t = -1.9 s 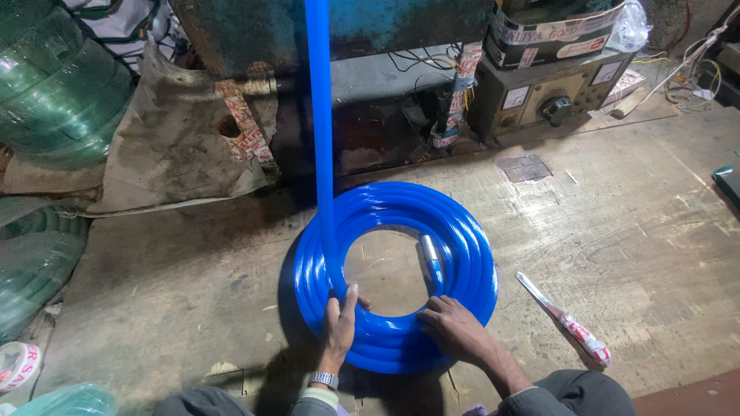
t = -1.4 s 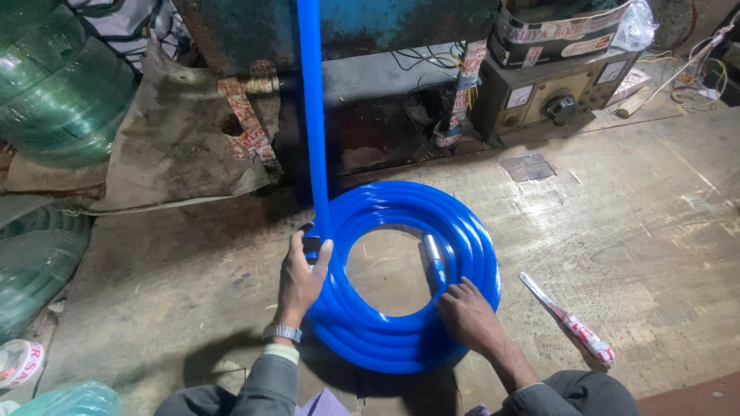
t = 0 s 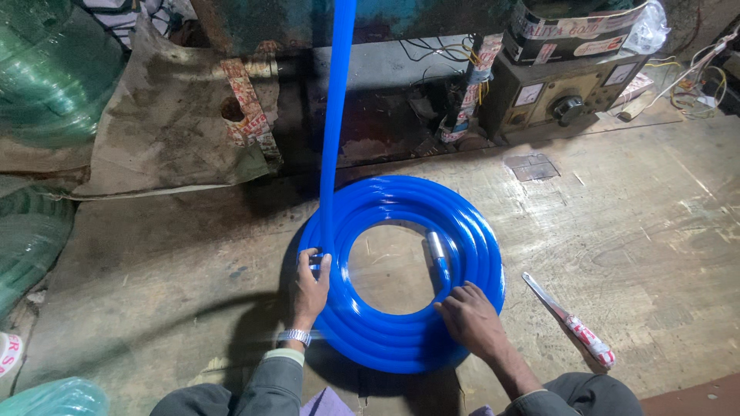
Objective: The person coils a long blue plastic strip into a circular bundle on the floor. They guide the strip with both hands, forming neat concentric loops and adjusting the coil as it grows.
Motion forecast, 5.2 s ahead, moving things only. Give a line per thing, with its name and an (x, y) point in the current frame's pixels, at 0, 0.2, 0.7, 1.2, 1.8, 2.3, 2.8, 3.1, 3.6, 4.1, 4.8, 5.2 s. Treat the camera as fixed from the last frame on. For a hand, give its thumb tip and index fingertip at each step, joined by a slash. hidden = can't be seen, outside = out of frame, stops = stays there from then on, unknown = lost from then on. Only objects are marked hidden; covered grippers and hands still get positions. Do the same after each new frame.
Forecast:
long blue plastic hose: (393, 199) (392, 198) (392, 197) (389, 198) (389, 198) (384, 197) (387, 197) (378, 194) (382, 196) (387, 197) stops
left hand: (327, 258)/(318, 253) (329, 256)/(320, 251) (337, 258)/(326, 250) (338, 262)/(327, 250) (337, 259)/(331, 248) (343, 256)/(329, 239) (342, 260)/(340, 245) (342, 258)/(341, 246) (336, 258)/(339, 250) stops
right hand: (433, 306)/(447, 313) (428, 310)/(439, 315) (407, 332)/(401, 322) (429, 309)/(441, 314) (349, 314)/(354, 297) (350, 303)/(350, 295) (357, 88)/(365, 46) (350, 47)/(362, 32) (438, 103)/(453, 91) (451, 157)/(464, 142) (451, 187)/(468, 174) (445, 193)/(465, 184)

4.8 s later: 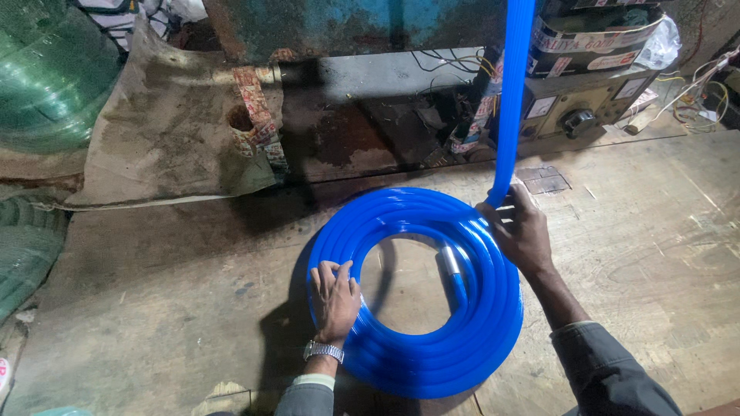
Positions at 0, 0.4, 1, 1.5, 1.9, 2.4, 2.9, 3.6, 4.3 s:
left hand: (351, 282)/(351, 265) (351, 281)/(354, 268) (352, 282)/(354, 268) (351, 282)/(351, 266) (343, 269)/(346, 257) (356, 300)/(354, 272) (350, 287)/(348, 264) (360, 307)/(354, 277) (381, 280)/(375, 258)
right hand: (478, 206)/(495, 192) (469, 211)/(490, 201) (468, 217)/(491, 214) (465, 220)/(490, 220) (475, 228)/(492, 224) (495, 232)/(507, 211) (504, 255)/(513, 234) (502, 284)/(520, 251) (498, 289)/(509, 269)

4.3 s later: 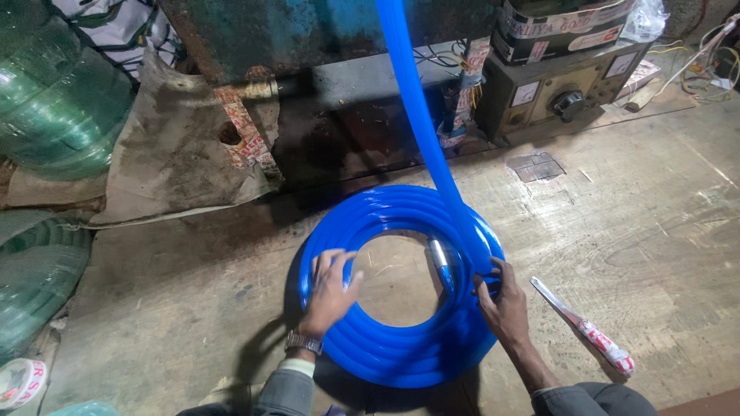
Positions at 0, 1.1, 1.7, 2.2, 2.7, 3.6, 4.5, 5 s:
left hand: (361, 274)/(356, 254) (339, 258)/(366, 249) (321, 257)/(324, 247) (324, 266)/(332, 251) (320, 261)/(338, 255) (322, 260)/(342, 262) (324, 266)/(329, 275) (330, 272)/(332, 282)
right hand: (475, 277)/(487, 257) (472, 281)/(475, 257) (453, 270)/(461, 260) (446, 268)/(467, 265) (456, 273)/(471, 266) (452, 280)/(465, 264) (424, 330)/(412, 319) (425, 335)/(413, 325)

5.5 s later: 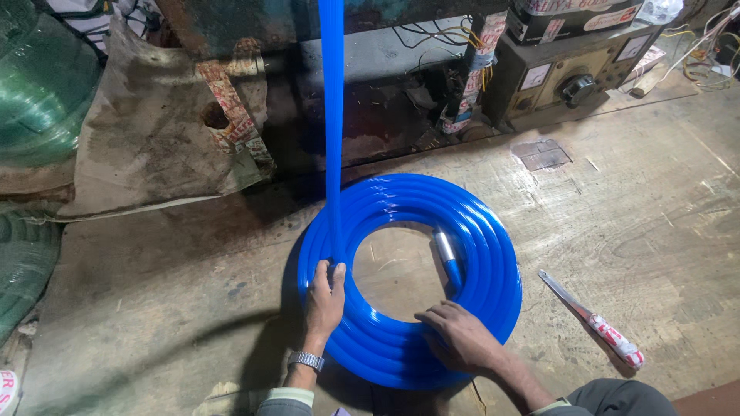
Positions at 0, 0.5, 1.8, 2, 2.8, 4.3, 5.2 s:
long blue plastic hose: (401, 198) (401, 198) (396, 198) (395, 198) (386, 198) (406, 202) (409, 199)
left hand: (339, 266)/(338, 270) (342, 268)/(328, 258) (352, 276)/(334, 254) (351, 276)/(336, 253) (352, 275)/(345, 254) (331, 262)/(337, 247) (353, 248)/(362, 237)
right hand: (427, 335)/(414, 316) (419, 328)/(408, 320) (367, 328)/(369, 312) (362, 263)/(359, 244) (350, 69)/(342, 39) (476, 161)/(497, 133) (505, 194)/(531, 174)

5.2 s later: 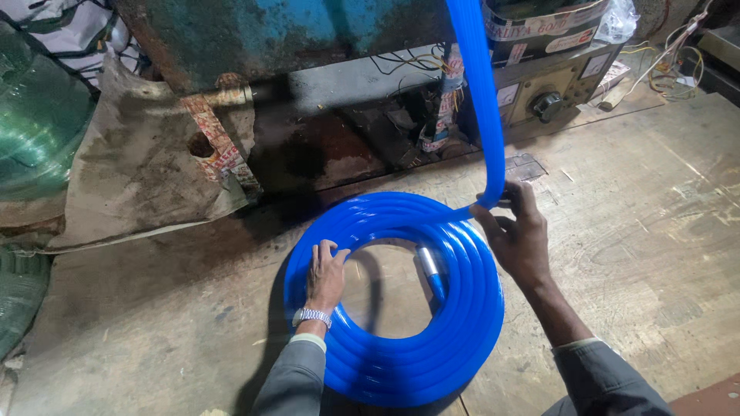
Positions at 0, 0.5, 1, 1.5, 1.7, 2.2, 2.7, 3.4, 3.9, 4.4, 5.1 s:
long blue plastic hose: (388, 216) (389, 216) (389, 216) (387, 217) (389, 218) (391, 217) (391, 217) (409, 221) (397, 220) stops
left hand: (339, 267)/(348, 255) (339, 269)/(348, 256) (341, 265)/(348, 255) (321, 276)/(326, 263) (336, 284)/(338, 270) (336, 288)/(337, 272) (351, 250)/(348, 239) (401, 222)/(394, 205) (318, 263)/(351, 251) (356, 278)/(356, 304) (344, 299)/(357, 293)
right hand: (473, 208)/(496, 188) (458, 228)/(478, 212) (451, 244)/(472, 230) (458, 252)/(480, 239) (460, 257)/(483, 243) (464, 261)/(487, 249) (461, 268)/(486, 259) (461, 288)/(467, 271) (454, 291)/(459, 263) (452, 280)/(458, 270) (452, 282)/(461, 270)

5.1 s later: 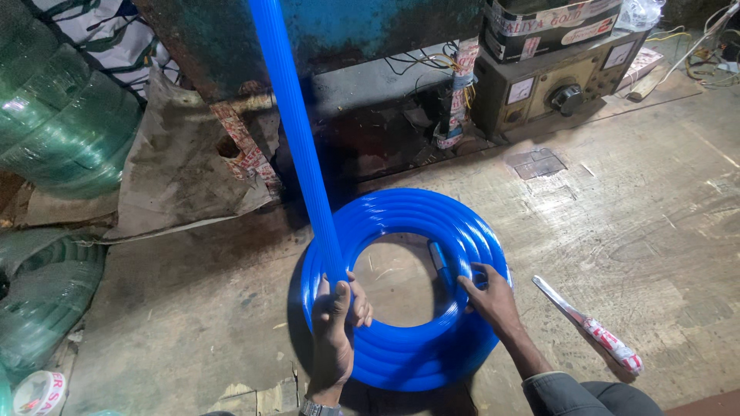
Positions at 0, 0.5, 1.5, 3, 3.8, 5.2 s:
long blue plastic hose: (399, 210) (397, 210) (394, 211) (381, 214) (386, 213) (365, 213)
left hand: (342, 283)/(357, 279) (353, 291)/(360, 279) (338, 273)/(337, 284) (330, 269)/(328, 281) (339, 271)/(329, 265) (344, 273)/(334, 254)
right hand: (458, 275)/(470, 264) (460, 278)/(468, 262) (461, 279)/(468, 266) (418, 339)/(409, 324) (410, 341)/(404, 322) (283, 81)/(296, 43)

